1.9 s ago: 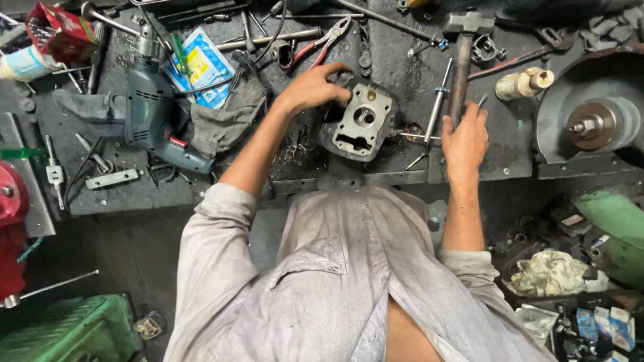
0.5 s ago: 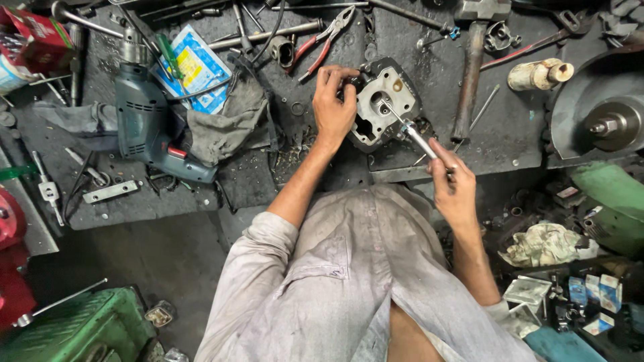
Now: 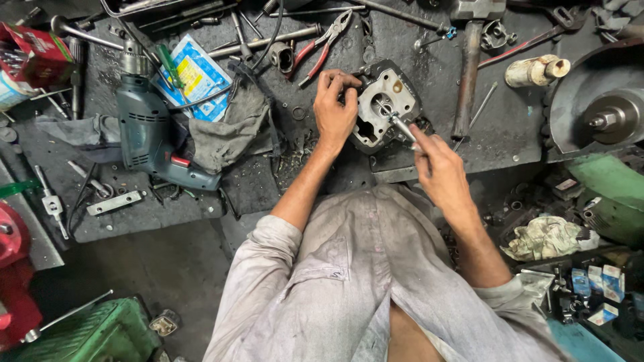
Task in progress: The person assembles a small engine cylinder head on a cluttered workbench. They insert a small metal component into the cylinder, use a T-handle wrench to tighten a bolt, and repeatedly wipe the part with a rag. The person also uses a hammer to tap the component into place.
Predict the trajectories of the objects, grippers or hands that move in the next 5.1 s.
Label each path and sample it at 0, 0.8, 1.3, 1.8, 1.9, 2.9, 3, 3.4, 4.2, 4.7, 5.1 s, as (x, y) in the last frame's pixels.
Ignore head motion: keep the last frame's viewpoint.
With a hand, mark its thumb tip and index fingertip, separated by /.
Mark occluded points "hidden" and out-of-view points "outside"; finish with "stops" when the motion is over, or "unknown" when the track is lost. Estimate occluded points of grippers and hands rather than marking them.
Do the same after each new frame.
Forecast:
engine cylinder head: (382, 106) (372, 109) (374, 106) (374, 109) (372, 109) (377, 116) (375, 116) (377, 110) (376, 117) (379, 113) (374, 118)
steel T-handle wrench: (408, 133) (397, 122) (394, 128) (383, 117) (382, 121) (386, 122) (378, 117) (383, 126) (381, 122) (392, 128) (376, 124)
left hand: (350, 89)/(355, 83) (347, 89)/(352, 85) (352, 95)/(355, 96) (348, 98)/(353, 98) (348, 98)/(352, 98) (348, 103)/(354, 104) (347, 103)/(352, 103) (350, 105)/(354, 106) (349, 106)/(353, 107) (354, 109)/(357, 110) (348, 109)/(352, 110)
right hand: (414, 153)/(411, 125) (393, 129)/(393, 119) (388, 133)/(384, 127) (396, 146)/(385, 104) (391, 142)/(381, 106) (402, 130)/(403, 99) (398, 142)/(384, 112) (391, 151)/(387, 122) (392, 145)/(389, 113) (411, 123)/(397, 118) (391, 149)/(384, 116)

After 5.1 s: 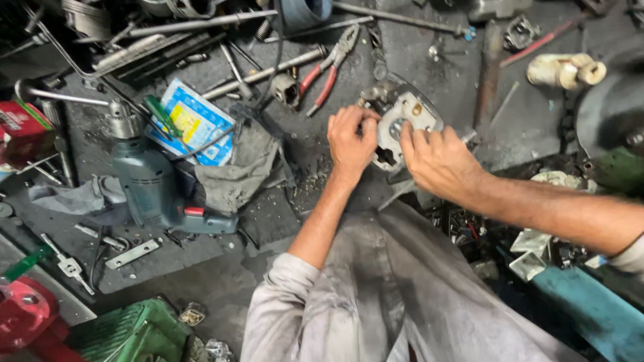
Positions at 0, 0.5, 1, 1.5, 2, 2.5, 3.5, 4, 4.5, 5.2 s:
steel T-handle wrench: (404, 135) (423, 141) (422, 153) (404, 138) (418, 152) (405, 142) (412, 151) (409, 146) (412, 149) (396, 138)
right hand: (422, 161)/(414, 125) (429, 126)/(402, 131) (453, 163)/(489, 114) (415, 179)/(416, 135) (453, 161)/(454, 126) (410, 166)/(413, 139) (408, 153)/(410, 143) (441, 189)/(427, 138) (414, 148)/(409, 135) (407, 175)/(400, 142)

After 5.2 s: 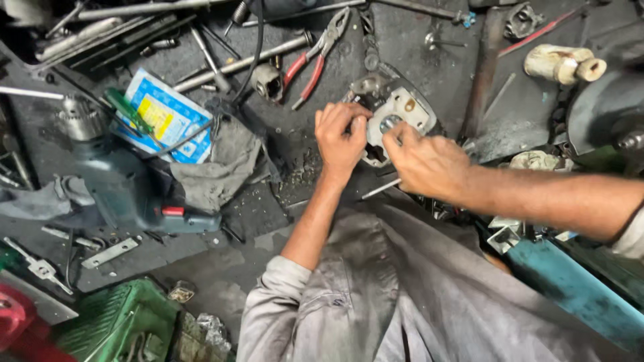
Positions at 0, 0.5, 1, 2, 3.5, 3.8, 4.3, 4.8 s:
engine cylinder head: (392, 119) (393, 125) (387, 116) (381, 125) (414, 193) stops
steel T-handle wrench: (396, 132) (415, 149) (399, 133) (389, 139) (514, 124) stops
grey rag: (223, 166) (223, 166) (223, 166) (223, 166) (372, 252) (399, 238) (434, 238) (428, 222)
left hand: (360, 118)/(366, 119) (364, 117)/(370, 117) (359, 117)/(365, 116) (354, 125)/(360, 125) (337, 227)/(333, 206) (365, 261)/(361, 240) (434, 270)/(439, 241) (404, 193)/(398, 183)
right hand: (408, 169)/(401, 136) (452, 143)/(452, 120) (401, 159)/(403, 133) (396, 165)/(397, 146) (431, 234)/(417, 206) (427, 203)/(429, 184) (430, 184)/(419, 175) (461, 220)/(445, 199)

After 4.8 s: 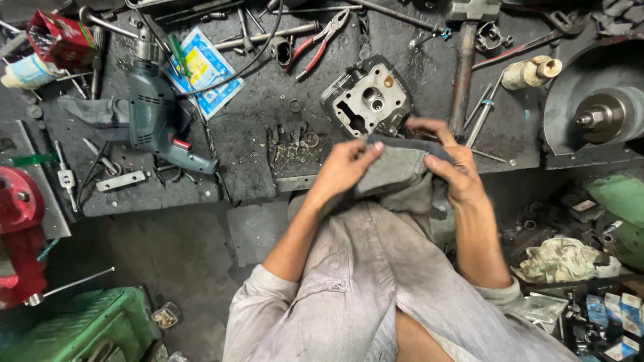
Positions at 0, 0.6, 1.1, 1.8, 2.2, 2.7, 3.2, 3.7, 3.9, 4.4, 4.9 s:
engine cylinder head: (369, 99) (373, 94) (373, 90) (375, 93) (382, 82) (387, 85) (397, 86) (376, 79) (366, 76) (350, 88) (350, 87)
grey rag: (399, 175) (432, 123) (388, 94) (398, 121) (371, 122) (254, 105) (246, 98) stops
small metal engine valve: (419, 41) (419, 41) (419, 41) (419, 41) (419, 41) (443, 21) (474, 89) (437, 116) (409, 102) (358, 91) (356, 79)
left hand: (383, 150)/(383, 152) (366, 147)/(345, 94) (367, 145)/(347, 91) (365, 144)/(346, 88) (359, 134)/(345, 89) (287, 139)/(253, 103) (347, 122)/(364, 63) (386, 122)/(354, 96) (384, 140)/(374, 121) (370, 127)/(329, 108) (365, 121)/(335, 103)
right hand: (426, 168)/(415, 151) (383, 123)/(385, 109) (377, 103)/(379, 91) (398, 116)/(405, 108) (359, 99)/(364, 87) (436, 28)/(461, 11) (483, 94)/(478, 76) (445, 117)/(462, 89) (420, 97)/(438, 74) (351, 78)/(358, 63) (358, 99)/(348, 77)

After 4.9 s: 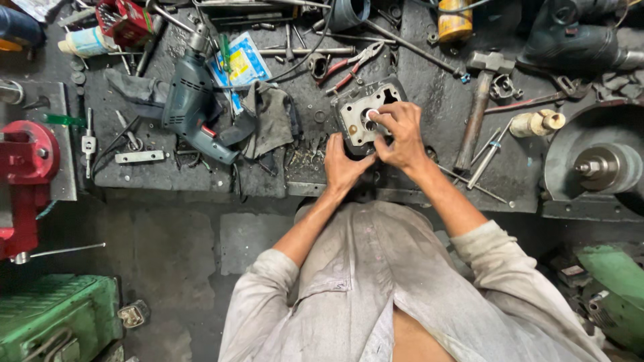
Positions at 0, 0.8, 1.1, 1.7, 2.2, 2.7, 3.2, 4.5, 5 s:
engine cylinder head: (369, 119) (403, 98) (421, 91) (430, 87) (429, 85) (427, 89) (424, 90) (434, 85) (433, 87)
left hand: (377, 152)/(351, 134) (416, 85)/(373, 90) (432, 72)/(383, 81) (414, 125)/(405, 52) (414, 122)/(408, 53) (411, 120)/(409, 56) (405, 118)/(409, 55) (427, 128)/(418, 51) (413, 114)/(416, 57)
right hand: (375, 130)/(369, 109) (412, 64)/(400, 63) (427, 42)/(416, 53) (420, 44)/(423, 53) (422, 43)/(423, 55) (425, 43)/(421, 63) (426, 45)/(421, 62) (446, 35)/(431, 49) (451, 33)/(433, 47)

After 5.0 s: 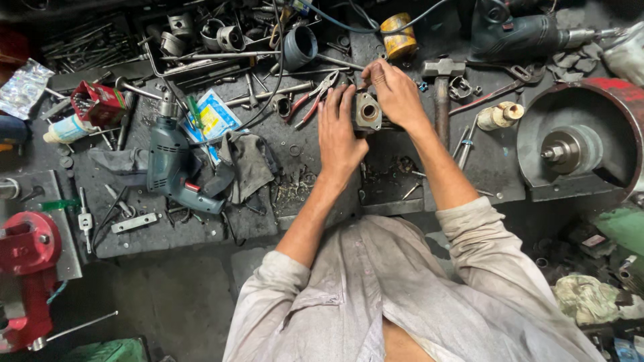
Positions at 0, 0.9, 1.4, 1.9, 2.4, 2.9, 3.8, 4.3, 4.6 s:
engine cylinder head: (368, 111) (366, 108) (366, 112) (363, 119) (339, 164) (344, 166) (385, 201) (397, 227) (406, 233)
left hand: (366, 133)/(350, 84) (373, 143)/(346, 86) (371, 142)/(347, 86) (364, 135)/(315, 101) (322, 184)/(322, 180) (327, 187)/(318, 179) (337, 227)/(361, 207) (335, 251)/(353, 185) (344, 261)/(354, 194)
right hand: (372, 59)/(365, 71) (368, 59)/(359, 73) (367, 60)/(360, 78) (364, 70)/(360, 76) (352, 169)/(350, 159) (371, 137)/(374, 122) (434, 175)/(411, 160) (473, 223)/(467, 208) (489, 220)/(486, 207)

